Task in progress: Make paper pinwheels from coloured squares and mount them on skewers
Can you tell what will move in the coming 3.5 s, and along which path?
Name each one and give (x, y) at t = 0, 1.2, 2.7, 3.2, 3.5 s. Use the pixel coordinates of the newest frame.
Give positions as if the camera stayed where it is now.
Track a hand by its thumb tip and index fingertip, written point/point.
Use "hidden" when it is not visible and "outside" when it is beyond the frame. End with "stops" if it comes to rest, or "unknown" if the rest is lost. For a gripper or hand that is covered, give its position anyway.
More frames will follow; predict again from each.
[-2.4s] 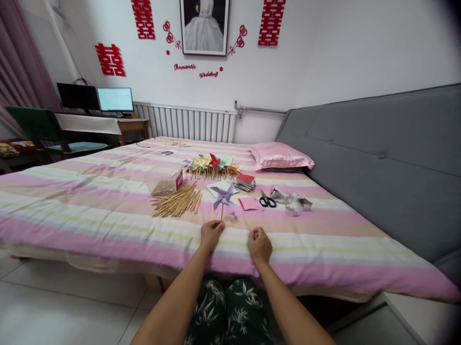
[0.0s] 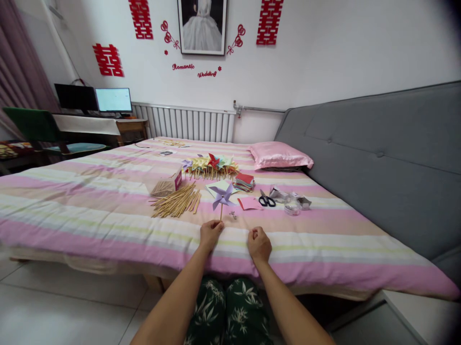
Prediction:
purple paper pinwheel on a skewer: (222, 198) (222, 198) (210, 173) (196, 157) (197, 157)
left hand: (224, 224)/(224, 225) (224, 224)/(224, 225) (210, 196)/(211, 197) (196, 175)/(196, 175) (198, 173)/(197, 174)

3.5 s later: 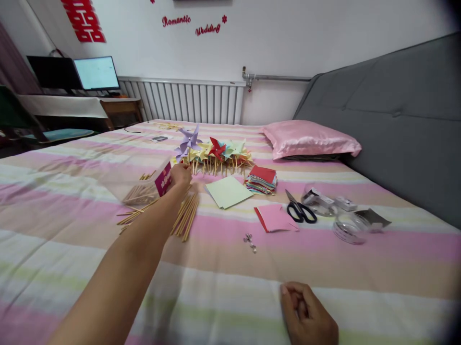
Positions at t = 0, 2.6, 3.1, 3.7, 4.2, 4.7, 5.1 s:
purple paper pinwheel on a skewer: (189, 143) (196, 150) stops
pink paper square: (277, 218) (277, 218) (277, 218) (276, 214) (283, 193) (257, 209) (255, 207)
right hand: (286, 288)/(285, 293) (302, 192)/(302, 191) (284, 228)/(275, 209) (283, 224)/(277, 214) (293, 191)/(286, 187) (276, 205)/(271, 208) (274, 201)/(269, 194)

